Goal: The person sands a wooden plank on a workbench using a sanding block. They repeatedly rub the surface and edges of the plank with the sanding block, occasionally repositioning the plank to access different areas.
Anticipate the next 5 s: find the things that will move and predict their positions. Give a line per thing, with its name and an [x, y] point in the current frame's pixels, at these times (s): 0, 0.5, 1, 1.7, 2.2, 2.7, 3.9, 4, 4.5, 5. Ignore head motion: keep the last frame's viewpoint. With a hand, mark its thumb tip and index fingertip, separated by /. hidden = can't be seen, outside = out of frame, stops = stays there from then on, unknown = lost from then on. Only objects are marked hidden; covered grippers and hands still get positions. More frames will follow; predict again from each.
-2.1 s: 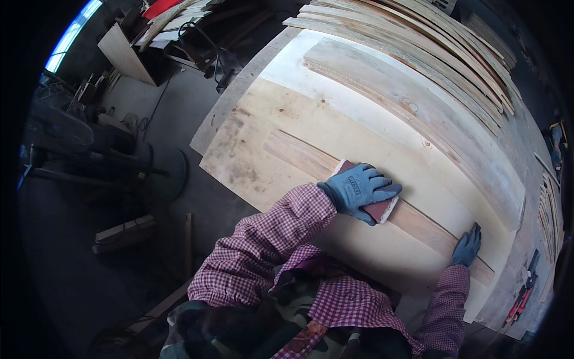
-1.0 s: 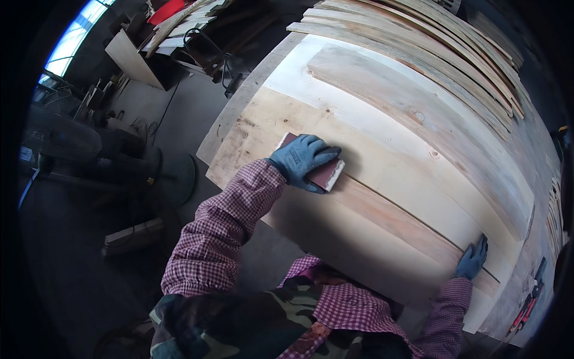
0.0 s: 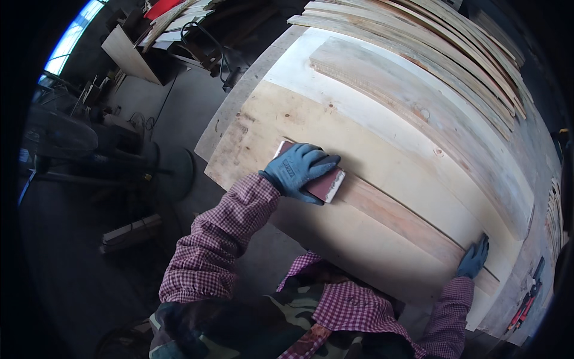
red sanding block: [309, 172] [383, 215] [337, 161] [300, 143] [352, 196] [344, 158] [273, 107] [301, 128] [266, 110] [354, 170]
narrow wooden plank: [395, 217] [395, 217] [395, 217] [395, 217] [401, 219] [402, 203] [396, 196] [396, 196] [393, 193] [405, 203]
left hand: [321, 202]/[340, 160] [382, 246]/[409, 212] [349, 188]/[364, 147] [327, 149]/[305, 116] [369, 212]/[370, 170] [371, 167]/[356, 127] [305, 110]/[279, 89] [334, 132]/[310, 105] [295, 108]/[271, 87] [371, 185]/[370, 145]
right hand: [474, 244]/[485, 234] [474, 242]/[484, 232] [472, 243]/[483, 233] [468, 239]/[480, 228] [430, 258]/[450, 231] [450, 242]/[455, 227] [441, 243]/[452, 238] stops

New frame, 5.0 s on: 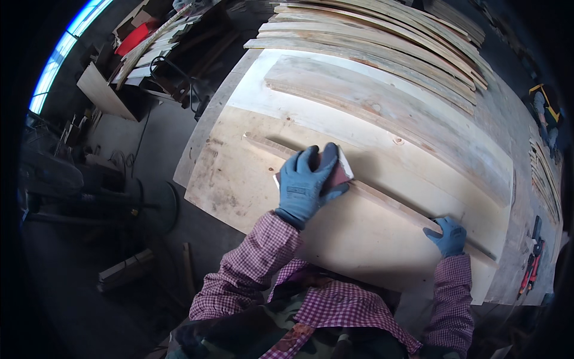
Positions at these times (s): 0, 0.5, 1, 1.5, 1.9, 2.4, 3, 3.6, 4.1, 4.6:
red sanding block: [316, 173] [339, 196] [265, 143] [262, 136] [361, 191] [242, 138] [237, 132] [346, 173] [404, 215] [314, 153]
narrow wooden plank: [375, 196] [383, 203] [371, 195] [372, 195] [385, 211] [368, 201] [372, 195] [387, 201] [374, 197] [383, 198]
left hand: [336, 184]/[326, 147] [360, 199]/[350, 161] [295, 140]/[272, 119] [287, 142]/[271, 118] [379, 203]/[370, 175] [269, 146]/[253, 133] [264, 137]/[248, 114] [368, 189]/[360, 159] [416, 238]/[420, 202] [339, 166]/[330, 132]

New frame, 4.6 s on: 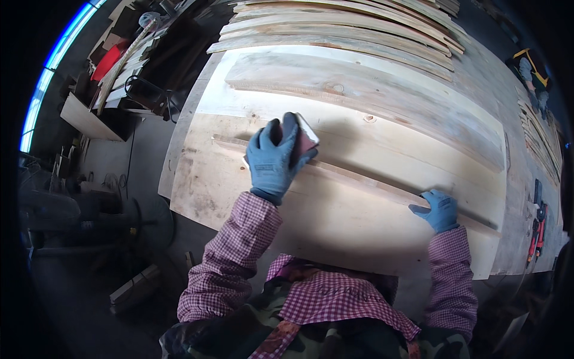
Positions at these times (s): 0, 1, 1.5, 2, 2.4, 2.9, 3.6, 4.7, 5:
red sanding block: [283, 145] [320, 165] [252, 139] [219, 126] [339, 180] [214, 137] [219, 134] [209, 158] [291, 175]
left hand: [311, 154]/[295, 122] [341, 170]/[334, 141] [282, 133]/[254, 112] [241, 119]/[222, 107] [361, 193]/[357, 159] [235, 132]/[214, 116] [238, 126]/[215, 119] [227, 148]/[210, 129] [310, 186]/[308, 154]
right hand: [411, 207]/[422, 198] [420, 204]/[434, 190] [426, 184]/[431, 173] [434, 174]/[443, 152] [433, 173]/[441, 152] [434, 172]/[440, 153] [438, 171]/[444, 160] stops

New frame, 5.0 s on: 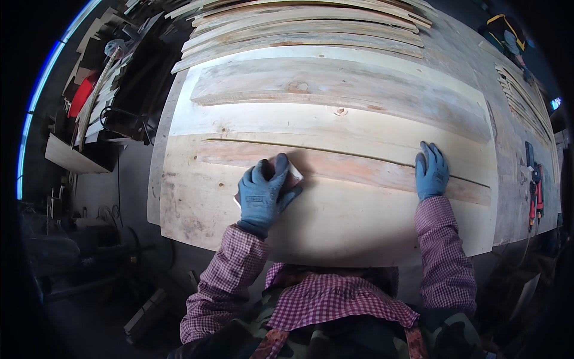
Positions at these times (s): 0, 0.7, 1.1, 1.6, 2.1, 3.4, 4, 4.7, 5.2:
red sanding block: [270, 182] [293, 151] [361, 168] [202, 147] [356, 181] [335, 173] [265, 166] [286, 159] [387, 181]
narrow wooden plank: [350, 168] [350, 168] [354, 168] [349, 175] [344, 176] [357, 182] [356, 180] [359, 180] [354, 185]
left hand: [291, 190]/[282, 159] [314, 167]/[313, 126] [380, 193]/[384, 148] [220, 150]/[201, 121] [381, 204]/[375, 155] [361, 187]/[351, 142] [295, 171]/[265, 136] [318, 174]/[307, 129] [412, 200]/[411, 145]
right hand: [419, 157]/[424, 143] [418, 158]/[423, 145] [416, 183]/[419, 158] [413, 197]/[426, 182] [415, 198]/[426, 185] [414, 199]/[425, 187] [412, 198]/[422, 182] [411, 198]/[422, 182] [402, 212]/[430, 163]

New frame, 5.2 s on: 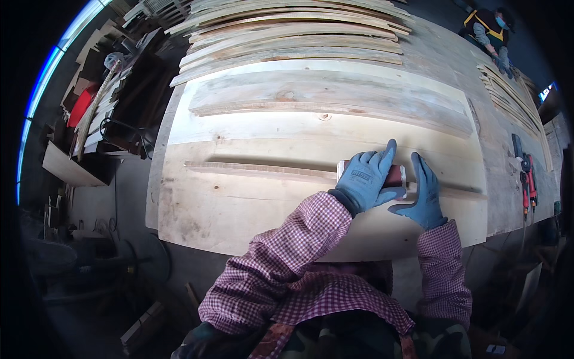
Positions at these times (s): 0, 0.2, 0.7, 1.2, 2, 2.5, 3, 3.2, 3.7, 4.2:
red sanding block: [372, 176] [377, 185] [313, 184] [464, 190] [431, 173] [447, 173] [383, 168] [446, 173] [446, 177] [422, 177]
narrow wooden plank: [334, 176] [334, 176] [360, 183] [352, 183] [352, 178] stops
left hand: [397, 193]/[392, 141] [382, 166]/[359, 121] [263, 179]/[256, 166] [267, 179]/[259, 167] [267, 177]/[255, 157] stops
right hand: [390, 208]/[412, 157] [361, 210]/[373, 153] [303, 204]/[306, 161] [448, 197]/[468, 172] [412, 180]/[437, 155] [427, 174]/[448, 153] [368, 178]/[388, 147] [427, 174]/[450, 161] [424, 176]/[449, 165] [407, 187]/[429, 161]

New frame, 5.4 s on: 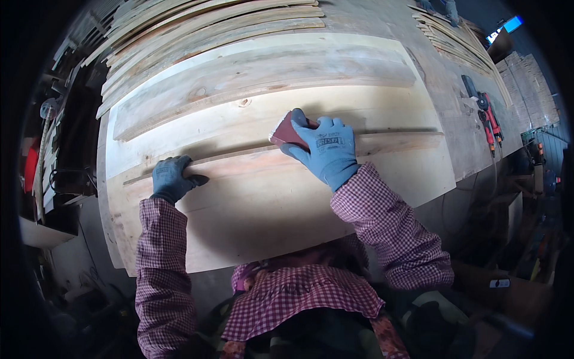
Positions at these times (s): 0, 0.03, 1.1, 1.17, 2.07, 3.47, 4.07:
red sanding block: [302, 136] [302, 135] [323, 137] [323, 136] [344, 136] [367, 134] [352, 135]
right hand: [295, 150]/[307, 117] [298, 148]/[308, 116] [311, 154]/[313, 116] [313, 154]/[315, 116] [330, 148]/[337, 111] [354, 159]/[347, 123] [344, 156]/[334, 122]

